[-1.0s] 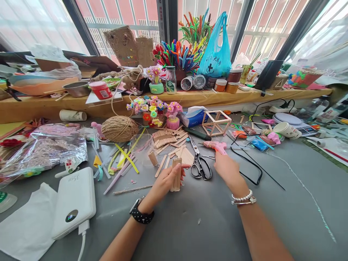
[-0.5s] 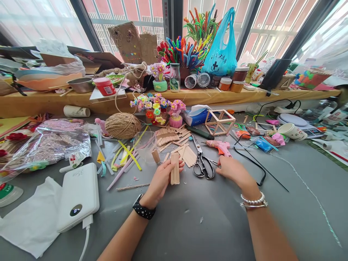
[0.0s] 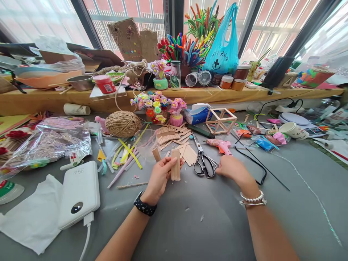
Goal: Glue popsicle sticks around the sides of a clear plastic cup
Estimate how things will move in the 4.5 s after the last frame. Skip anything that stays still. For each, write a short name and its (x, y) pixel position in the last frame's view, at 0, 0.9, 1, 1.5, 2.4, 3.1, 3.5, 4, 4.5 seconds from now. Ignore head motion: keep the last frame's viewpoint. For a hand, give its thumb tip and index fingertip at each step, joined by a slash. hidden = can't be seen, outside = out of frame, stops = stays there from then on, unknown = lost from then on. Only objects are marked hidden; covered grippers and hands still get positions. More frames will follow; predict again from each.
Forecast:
panel of glued popsicle sticks: (176, 165) (181, 155) (181, 154) (184, 152) (180, 152) (181, 155) (182, 155) (180, 156) (182, 160)
small silver scissors: (214, 163) (204, 153) (204, 152) (204, 146) (198, 154) (199, 155) (199, 155) (199, 156) (201, 158)
left hand: (178, 158)/(177, 159) (182, 149)/(180, 151) (181, 149)/(180, 150) (179, 150)/(177, 150) (179, 153)/(177, 153) (180, 155)/(178, 157) (182, 155)/(179, 160) (180, 154)/(179, 161) (181, 158)/(178, 166)
right hand: (220, 169)/(220, 170) (201, 153)/(203, 154) (201, 152)/(203, 154) (196, 151)/(203, 145) (192, 163)/(199, 151) (197, 161)/(201, 154) (198, 159)/(201, 155) (199, 159)/(200, 156) (203, 163)/(202, 159)

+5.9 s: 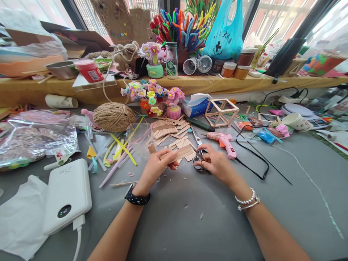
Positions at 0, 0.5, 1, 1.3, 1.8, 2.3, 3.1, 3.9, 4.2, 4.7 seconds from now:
small silver scissors: (198, 154) (196, 151) (200, 150) (203, 151) (200, 153) (198, 159) (196, 160) (198, 161) (201, 163) (201, 162)
left hand: (179, 152)/(178, 160) (177, 152)/(174, 160) (174, 153)/(177, 158) (176, 152)/(188, 160) (186, 162)/(183, 165) (186, 161)/(182, 163) (189, 163)/(186, 165) (187, 162)/(182, 165) (185, 162)/(180, 164) (183, 159)/(178, 165)
right hand: (196, 162)/(197, 152) (196, 155)/(196, 150) (199, 153)/(201, 148) (201, 151)/(203, 144) (191, 162)/(202, 142) (192, 171)/(191, 154) (189, 170)/(190, 154) (196, 176)/(188, 159) (205, 180)/(190, 162) (208, 177)/(186, 160)

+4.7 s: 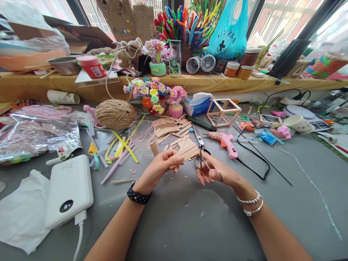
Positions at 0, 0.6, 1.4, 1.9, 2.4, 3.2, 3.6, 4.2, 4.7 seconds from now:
panel of glued popsicle sticks: (186, 154) (187, 154) (188, 157) (186, 155) (187, 158) (175, 147) (172, 150) (177, 158) (172, 150)
small silver scissors: (203, 161) (203, 160) (204, 162) (203, 159) (204, 160) (205, 156) (198, 170) (198, 174) (202, 162)
left hand: (185, 158)/(179, 163) (185, 156)/(180, 162) (186, 161)/(180, 166) (185, 156)/(178, 163) (185, 160)/(180, 167) (181, 150)/(184, 151) (185, 153)/(187, 154) (192, 164)/(189, 167) (185, 153)/(185, 148)
right hand: (210, 175)/(188, 158) (209, 173)/(188, 158) (214, 181)/(189, 162) (200, 172)/(191, 161) (202, 174)/(188, 162) (205, 160)/(192, 156) (215, 171)/(178, 167) (207, 179)/(177, 165) (217, 169)/(185, 155)

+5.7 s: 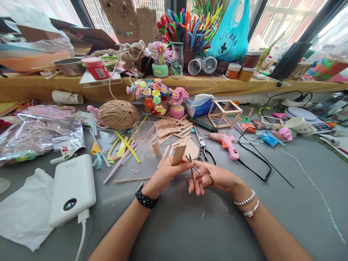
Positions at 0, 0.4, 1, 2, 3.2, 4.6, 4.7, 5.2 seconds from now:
panel of glued popsicle sticks: (178, 156) (178, 155) (184, 151) (184, 153) (177, 150) (181, 157) (180, 154) (177, 150)
small silver scissors: (194, 169) (194, 167) (203, 156) (205, 157) (205, 157) (208, 172) (209, 174) (201, 172)
left hand: (193, 164)/(187, 168) (192, 161)/(189, 165) (185, 151)/(183, 157) (185, 153)/(183, 160) (181, 151)/(178, 149) (185, 157)/(179, 165) (183, 153)/(181, 161) (180, 149)/(179, 161)
right hand: (200, 183)/(182, 165) (195, 179)/(193, 182) (198, 161)/(206, 163) (200, 161)/(210, 163) (202, 162)/(213, 167) (206, 187)/(216, 181) (203, 184)/(214, 180) (196, 180)/(205, 188)

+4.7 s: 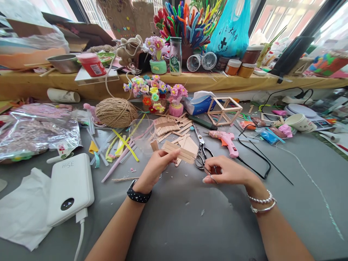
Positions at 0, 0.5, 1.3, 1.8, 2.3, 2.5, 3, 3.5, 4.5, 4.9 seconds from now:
panel of glued popsicle sticks: (179, 152) (175, 148) (173, 150) (172, 149) (172, 149) (171, 149) (175, 151) (180, 154) stops
small silver scissors: (208, 172) (199, 171) (194, 173) (192, 173) (192, 173) (192, 172) (203, 158) (212, 153) stops
left hand: (182, 152)/(180, 159) (178, 147)/(178, 159) (177, 148)/(173, 161) (174, 147)/(170, 158) (175, 148)/(171, 159) (174, 147)/(171, 158) (176, 150)/(173, 162) (182, 154)/(179, 165) (186, 155)/(182, 165) (185, 154)/(186, 164)
right hand: (202, 182)/(213, 178) (194, 178)/(204, 186) (189, 183)/(198, 191) (187, 182)/(199, 191) (189, 182)/(200, 190) (186, 182)/(201, 187) (198, 162)/(203, 176) (207, 153)/(212, 159) (189, 164)/(193, 170) (193, 158)/(196, 165)

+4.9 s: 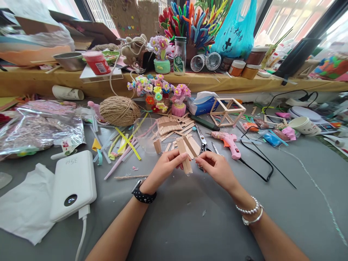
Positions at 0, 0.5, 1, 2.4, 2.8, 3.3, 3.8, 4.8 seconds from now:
panel of glued popsicle sticks: (184, 156) (190, 166) (188, 169) (190, 162) (190, 161) (189, 161) (189, 161) (184, 156)
single popsicle stick: (190, 149) (197, 159) (200, 169) (201, 175) (201, 177) (201, 177) (201, 179) (184, 180)
left hand: (188, 154)/(188, 164) (194, 162)/(197, 172) (195, 157)/(195, 172) (193, 158)/(190, 176) (193, 158)/(189, 177) (193, 158)/(189, 177) (192, 158)/(189, 175) (188, 155)/(187, 170)
right hand: (196, 158)/(198, 165) (200, 156)/(199, 159) (199, 159)/(199, 165) (199, 160)/(197, 166) (198, 161)/(197, 167) (199, 161)/(196, 167) (199, 163)/(196, 168) (191, 180)/(189, 186)

